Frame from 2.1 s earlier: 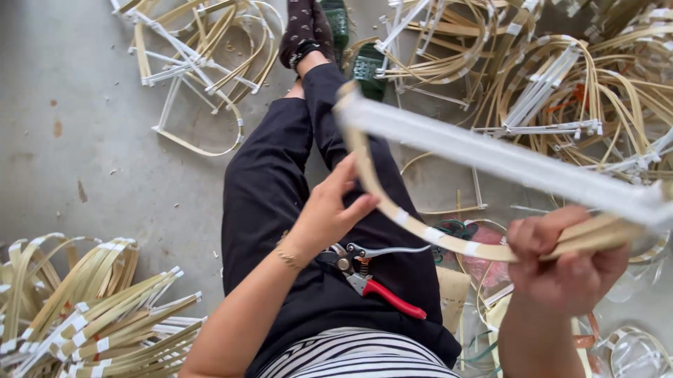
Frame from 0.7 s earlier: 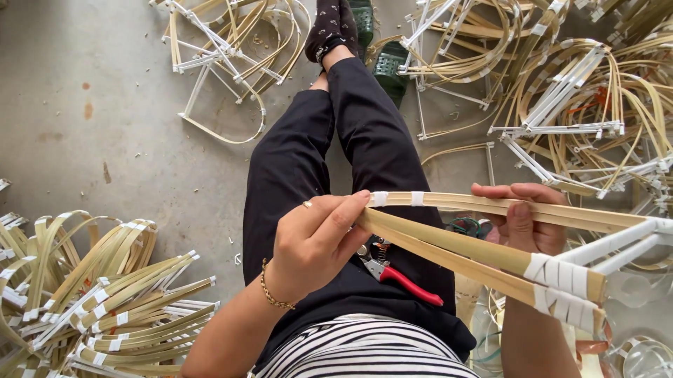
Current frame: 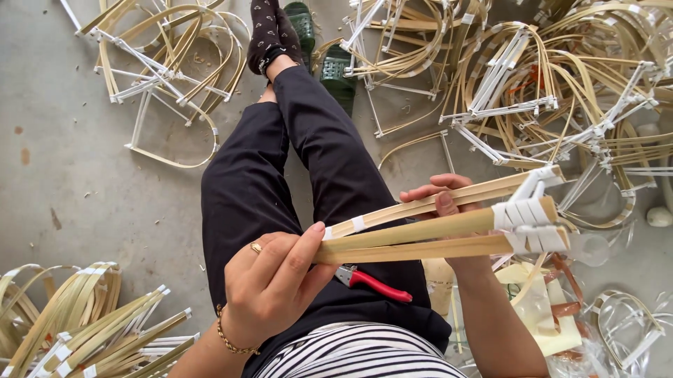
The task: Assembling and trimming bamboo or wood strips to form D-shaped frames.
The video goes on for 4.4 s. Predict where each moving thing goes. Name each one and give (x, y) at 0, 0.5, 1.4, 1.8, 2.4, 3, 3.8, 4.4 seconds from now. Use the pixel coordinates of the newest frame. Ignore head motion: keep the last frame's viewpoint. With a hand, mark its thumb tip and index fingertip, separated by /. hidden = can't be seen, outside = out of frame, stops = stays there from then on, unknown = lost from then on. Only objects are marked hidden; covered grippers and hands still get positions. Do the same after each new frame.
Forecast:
D-shaped bamboo frame with white crossbar: (447, 223) (489, 231) (335, 140) (409, 166) (373, 165) (400, 190) (420, 229) (378, 149)
dark grey work glove with red cuff: (424, 211) (424, 211) (426, 174) (376, 156) (345, 169) (353, 173) (377, 184) (347, 189)
left hand: (337, 252)/(320, 223) (366, 248)/(379, 225) (313, 210)/(321, 193) (329, 215)/(339, 180) (333, 226)/(346, 196) (343, 213)/(357, 199) (325, 213)/(346, 200) (339, 207)/(349, 176)
right hand: (444, 193)/(433, 181) (431, 173)/(413, 155) (440, 179)/(436, 155) (367, 146)/(380, 103) (345, 181)/(344, 156) (351, 172)/(351, 147) (364, 176)/(356, 156) (335, 190)/(339, 151)

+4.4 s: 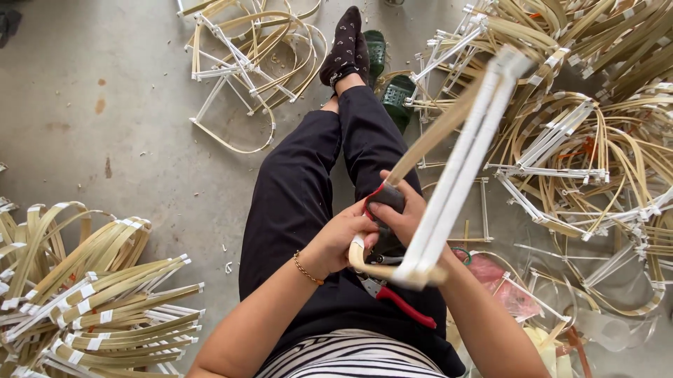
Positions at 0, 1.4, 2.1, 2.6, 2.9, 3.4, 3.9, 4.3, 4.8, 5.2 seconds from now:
D-shaped bamboo frame with white crossbar: (436, 178) (415, 191) (384, 232) (386, 234) (244, 55) stops
D-shaped bamboo frame with white crossbar: (459, 208) (459, 208) (459, 208) (459, 208) (459, 208) (454, 189) (470, 126) (406, 183) (394, 203) (486, 245)
dark grey work glove with red cuff: (386, 208) (460, 226) (456, 240) (453, 252) (451, 260) stops
left hand: (375, 223)/(389, 196) (354, 229)/(372, 212) (339, 185)/(326, 158) (330, 176)/(334, 157) (214, 107)/(203, 106) (268, 159)/(249, 142) (355, 177)/(360, 174) (339, 180)/(350, 168) (322, 179)/(320, 156) (352, 244)/(350, 213)
right hand: (375, 206)/(385, 171) (450, 222)/(449, 217) (423, 236)/(416, 230) (433, 261)/(424, 236) (477, 211)/(474, 205) (411, 236)/(414, 232) (431, 241)/(452, 242) (441, 306)/(476, 228) (414, 271)/(440, 224) (459, 223)/(466, 189)

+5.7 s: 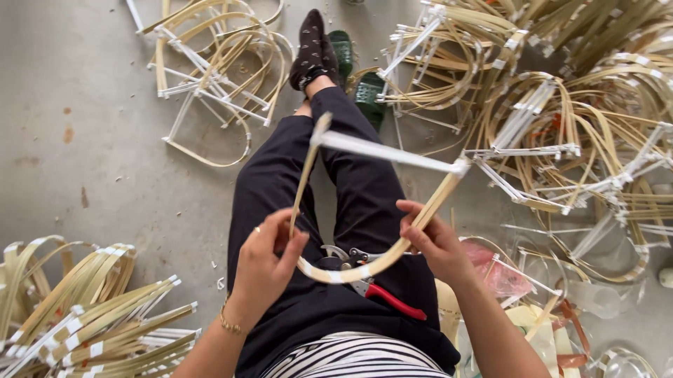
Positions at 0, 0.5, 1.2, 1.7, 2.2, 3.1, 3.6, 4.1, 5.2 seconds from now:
D-shaped bamboo frame with white crossbar: (373, 205) (352, 234) (274, 304) (306, 319) (310, 317) (329, 315) (332, 316) (216, 91) (169, 139)
red-handled pruning shears: (368, 281) (368, 281) (399, 270) (399, 272) (384, 267) (394, 263) (387, 260) (361, 286) (351, 255)
left hand: (307, 235)/(297, 211) (283, 177)/(285, 164) (313, 217)/(325, 216) (332, 243)/(341, 237) (334, 244)/(343, 239) (342, 236)/(355, 223) (343, 237)/(354, 225) (178, 93)/(165, 83) (308, 342)/(313, 318)
right hand: (411, 229)/(403, 205) (389, 289)/(385, 250) (424, 290)/(415, 252) (400, 295)/(395, 265) (395, 285)/(389, 257) (401, 303)/(386, 243) (389, 290)/(382, 237) (405, 306)/(394, 292) (373, 287)/(378, 275)

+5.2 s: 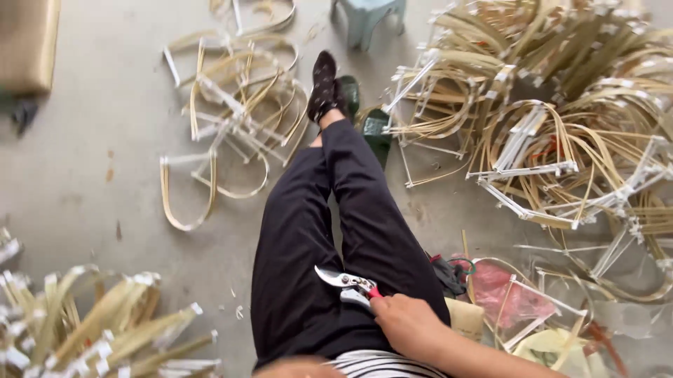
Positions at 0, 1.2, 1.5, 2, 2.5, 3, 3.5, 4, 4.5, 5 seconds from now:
D-shaped bamboo frame with white crossbar: hidden (520, 142) (485, 126) (419, 250) (406, 228) (467, 290) (438, 260) (367, 245) (282, 316) (283, 367)
red-handled pruning shears: (355, 288) (341, 299) (349, 293) (356, 307) (356, 307) (356, 307) (356, 307) (356, 307) (367, 298) (417, 284)
left hand: (316, 376)/(319, 351) (332, 324)/(334, 305) (338, 312)/(341, 293) (353, 221)/(359, 200) (342, 239)/(344, 216) (358, 294)/(366, 266) (358, 297)/(359, 263) (296, 225)/(278, 192) (273, 223)/(286, 207) (326, 276)/(340, 265)
right hand: (380, 319)/(384, 307) (460, 173)/(475, 163) (454, 176)/(459, 174) (546, 263)/(459, 233) (455, 272)/(449, 256) (469, 237)/(464, 224) (446, 231)/(439, 211) (403, 269)/(396, 247) (400, 324)/(399, 273) (423, 329)/(413, 309)

